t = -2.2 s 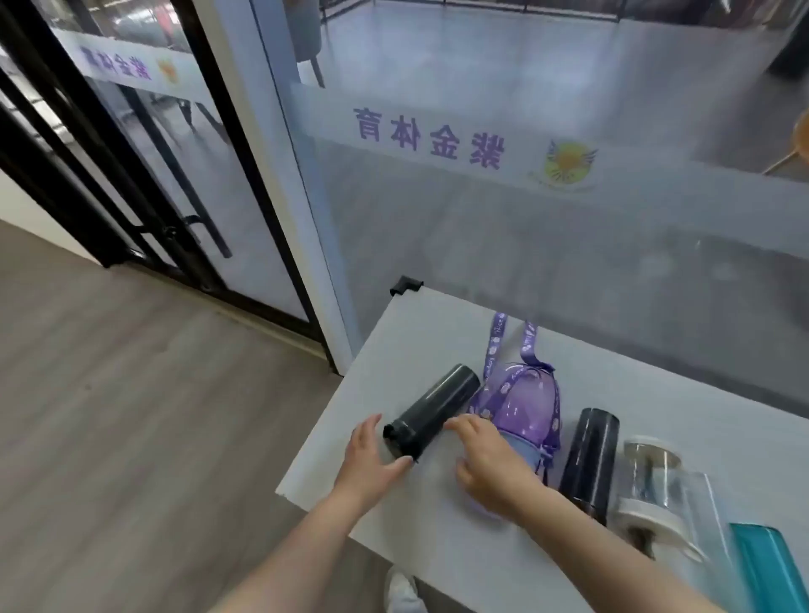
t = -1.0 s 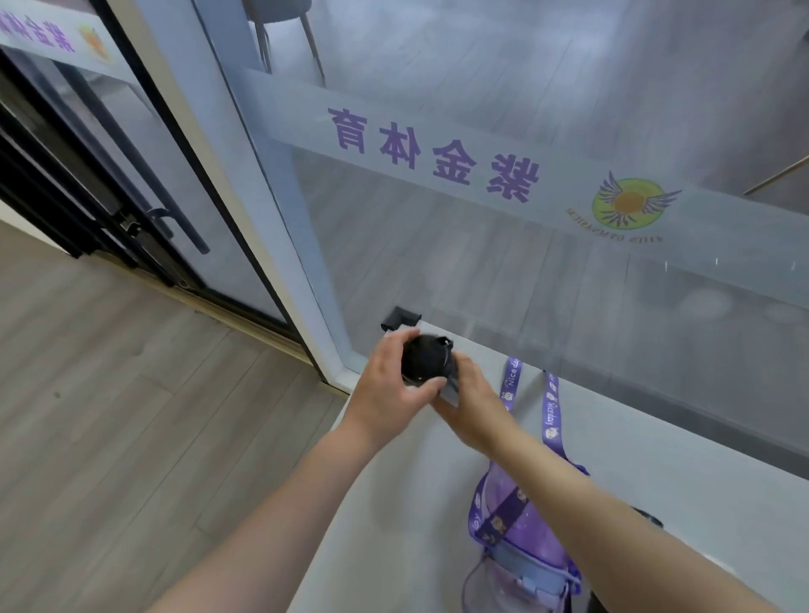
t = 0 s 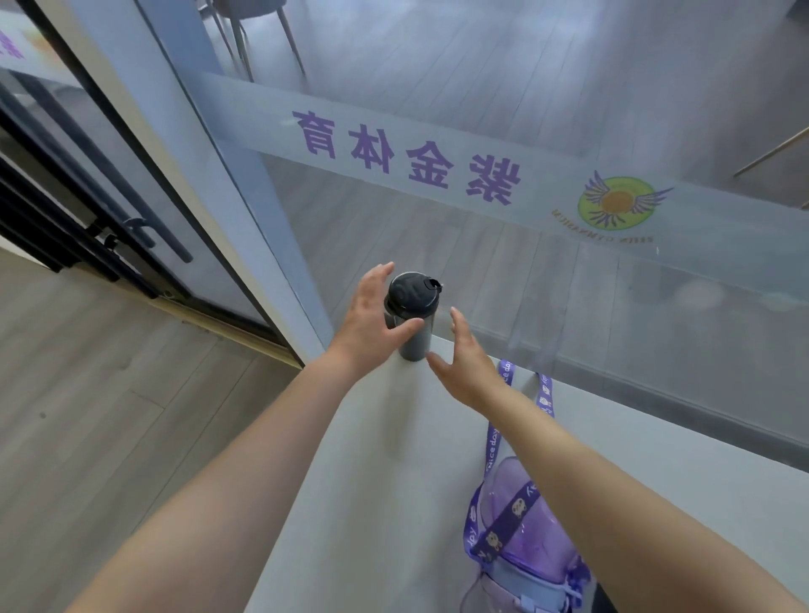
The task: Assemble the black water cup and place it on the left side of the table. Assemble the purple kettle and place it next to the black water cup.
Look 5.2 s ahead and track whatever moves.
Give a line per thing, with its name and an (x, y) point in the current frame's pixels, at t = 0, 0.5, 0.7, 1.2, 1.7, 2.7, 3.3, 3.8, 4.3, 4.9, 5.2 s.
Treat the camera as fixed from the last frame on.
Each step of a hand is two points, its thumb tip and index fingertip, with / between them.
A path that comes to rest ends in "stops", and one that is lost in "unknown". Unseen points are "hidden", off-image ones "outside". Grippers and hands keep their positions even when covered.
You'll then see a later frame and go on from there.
purple kettle with strap: (522, 543) (522, 543) (522, 543) (527, 561) (532, 596) (552, 571) (540, 541) (526, 477) (490, 376) (489, 368) (489, 367)
left hand: (416, 320)/(388, 265) (422, 459)/(419, 418) (449, 543)/(447, 492) outside/(479, 540) outside/(486, 605) (513, 566)/(551, 587) (506, 591)/(506, 514) (499, 524)/(490, 442) (456, 398)/(466, 347) (455, 382)/(454, 339) (458, 429)/(459, 382)
right hand: (428, 353)/(453, 308) (555, 541)/(563, 487) outside/(591, 558) outside/(581, 594) outside outside/(598, 579) outside/(595, 556) (536, 524)/(584, 463) (503, 416)/(538, 364) (512, 408)/(554, 367) (583, 507)/(621, 455)

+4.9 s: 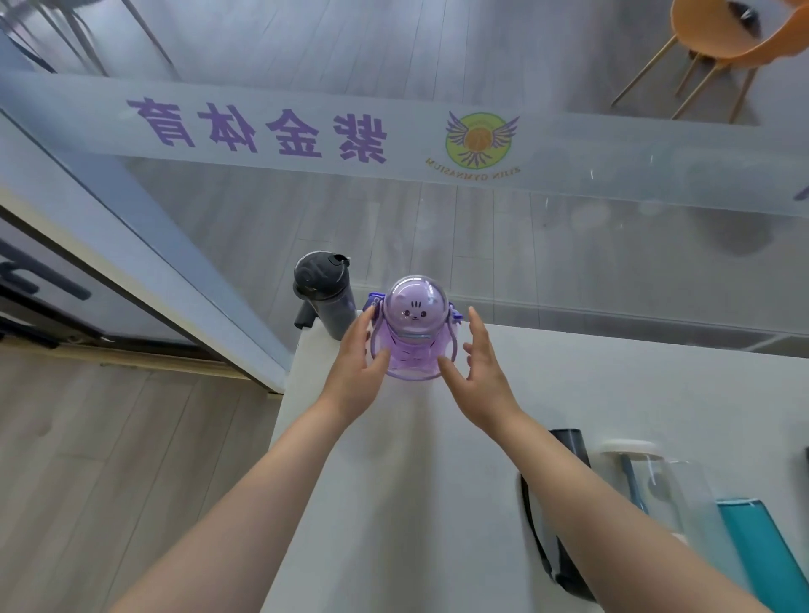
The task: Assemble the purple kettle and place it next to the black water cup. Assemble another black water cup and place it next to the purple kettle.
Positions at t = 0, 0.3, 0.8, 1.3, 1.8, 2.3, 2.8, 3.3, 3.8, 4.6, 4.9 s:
dark water cup with black lid and wrist strap: (565, 512) (565, 512) (565, 512) (564, 505) (575, 529) (595, 554) (591, 522) (613, 524) (584, 462) (521, 315) (517, 310)
left hand: (383, 347)/(374, 307) (393, 389)/(384, 346) (537, 540)/(532, 494) (589, 611)/(567, 537) outside/(571, 557) outside/(590, 546) (618, 582)/(598, 520) (595, 572)/(548, 504) (603, 515)/(574, 469) (507, 341)/(513, 327) (514, 352)/(504, 321)
right hand: (440, 356)/(469, 309) (515, 425)/(539, 371) (628, 593)/(622, 524) outside/(612, 554) outside/(619, 579) (661, 597)/(642, 564) (647, 550)/(630, 516) (632, 574)/(643, 496) (592, 506)/(637, 462) (512, 320)/(556, 296) (507, 314)/(549, 291)

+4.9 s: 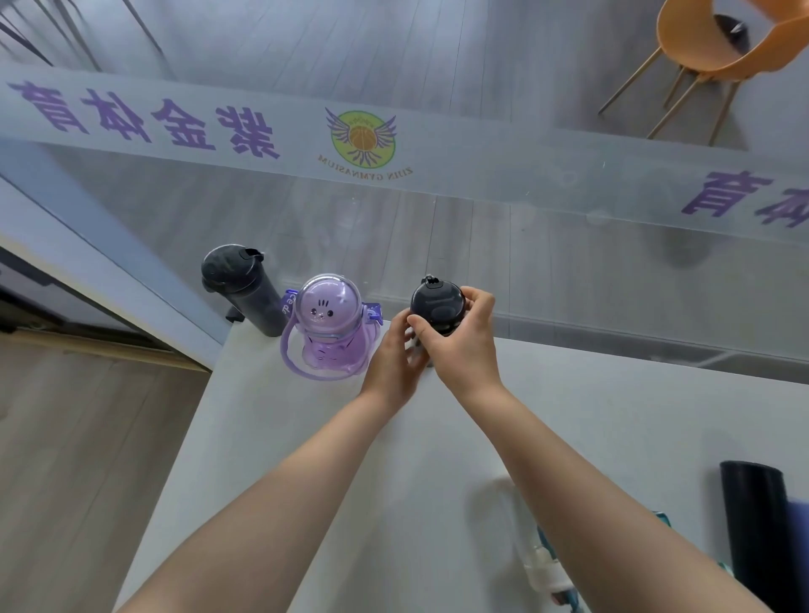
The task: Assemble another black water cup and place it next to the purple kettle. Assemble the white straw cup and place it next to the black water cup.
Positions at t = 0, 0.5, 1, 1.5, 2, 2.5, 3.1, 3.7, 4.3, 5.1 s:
white straw cup: (541, 550) (541, 550) (541, 550) (541, 550) (558, 550) (573, 566) (562, 527) (558, 507) (537, 409) (515, 339)
left hand: (429, 355)/(424, 324) (432, 358)/(406, 318) (454, 453)/(438, 411) (551, 568)/(513, 508) (549, 586)/(506, 518) (534, 565)/(530, 532) (515, 557)/(539, 491) (552, 538)/(517, 474) (534, 434)/(523, 392) (512, 358)/(506, 323)
right hand: (410, 317)/(455, 295) (432, 321)/(481, 291) (569, 469)/(591, 429) (615, 599)/(612, 536) (584, 587)/(570, 544) (612, 564)/(594, 568) (608, 508)/(596, 511) (573, 549)/(604, 481) (549, 432)/(562, 387) (526, 356)/(543, 318)

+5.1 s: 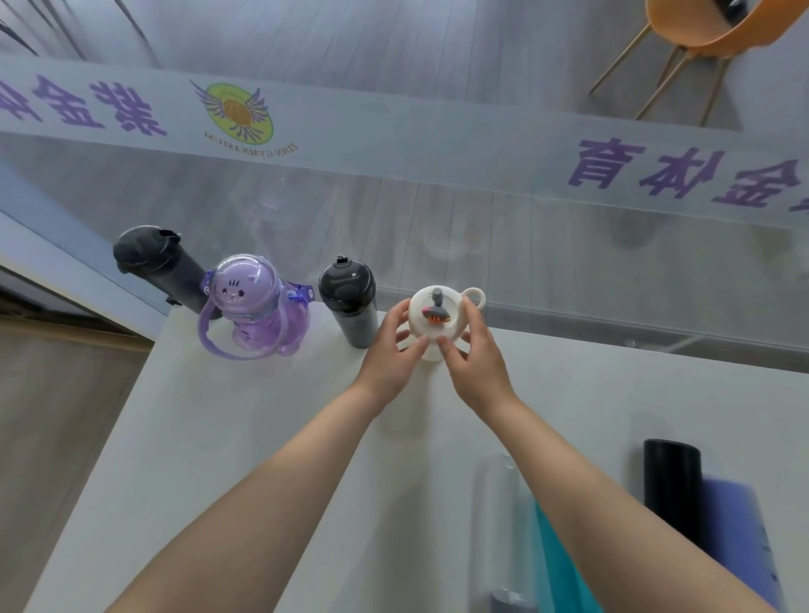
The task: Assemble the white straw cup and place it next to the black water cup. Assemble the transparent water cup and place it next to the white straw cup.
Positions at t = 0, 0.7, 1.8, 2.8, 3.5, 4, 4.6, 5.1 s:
transparent water cup with grey lid: (503, 537) (503, 537) (530, 578) (593, 569) (569, 435) (535, 335) (533, 320) (525, 325)
left hand: (427, 337)/(421, 302) (439, 412)/(422, 383) outside/(501, 563) (587, 591)/(580, 541) (544, 449)/(530, 408) (523, 363)/(516, 327) (524, 347)/(513, 315) (517, 366)/(491, 323)
right hand: (440, 336)/(461, 297) (519, 441)/(538, 393) outside/(532, 571) outside/(601, 525) (561, 449)/(579, 403) (535, 349)/(555, 310) (532, 333)/(553, 291) (549, 358)/(574, 310)

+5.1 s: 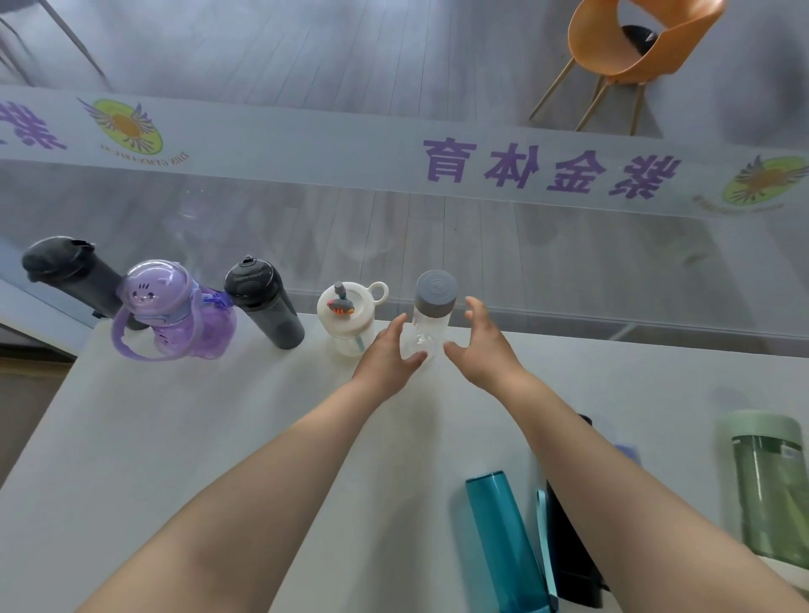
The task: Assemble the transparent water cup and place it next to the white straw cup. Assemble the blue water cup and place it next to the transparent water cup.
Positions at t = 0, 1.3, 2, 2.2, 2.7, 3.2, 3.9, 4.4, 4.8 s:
teal blue water cup: (507, 543) (507, 543) (510, 532) (517, 523) (513, 469) (502, 383) (506, 318) (507, 316) (504, 324)
left hand: (424, 352)/(402, 315) (494, 612)/(511, 545) (521, 593)/(525, 534) (526, 547)/(511, 499) (521, 488)/(507, 467) (513, 389)/(485, 381) (509, 314)/(485, 315) (508, 311)/(482, 313) (500, 362)/(480, 348)
right hand: (446, 341)/(468, 297) outside/(520, 550) (538, 588)/(536, 528) (549, 551)/(542, 518) (517, 512)/(539, 458) (499, 406)/(525, 367) (501, 334)/(524, 300) (504, 334)/(526, 302) (539, 383)/(564, 346)

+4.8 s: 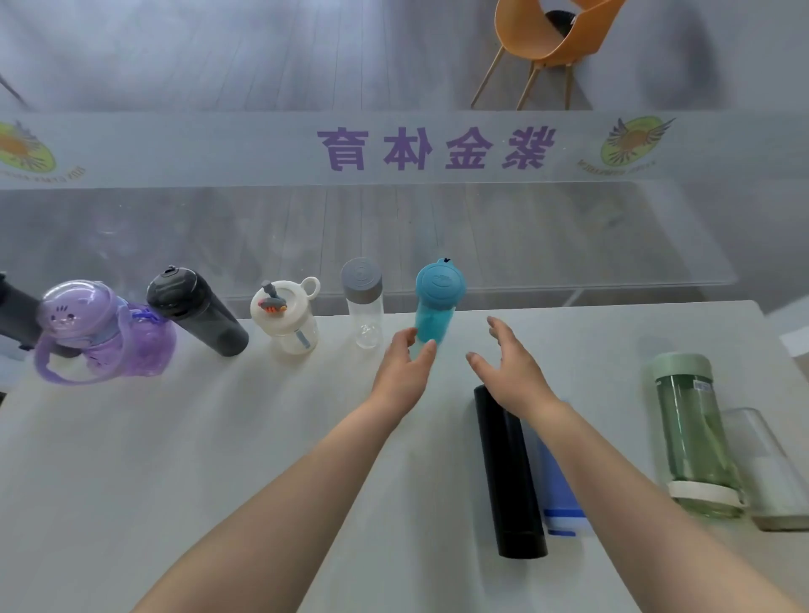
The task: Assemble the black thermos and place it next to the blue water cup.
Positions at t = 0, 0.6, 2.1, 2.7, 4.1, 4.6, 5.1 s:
black thermos: (509, 471) (519, 473) (609, 517) (622, 471) (543, 298) (532, 279) (533, 286)
left hand: (431, 338)/(416, 328) (499, 484)/(490, 461) (569, 533)/(561, 466) (581, 486)/(564, 443) (524, 326)/(518, 294) (520, 307)/(503, 279) (518, 330)/(489, 298)
right hand: (469, 353)/(490, 316) (536, 500)/(528, 456) (626, 526)/(602, 495) (630, 498)/(609, 436) (533, 300)/(547, 258) (525, 281)/(542, 240) (550, 310)/(581, 258)

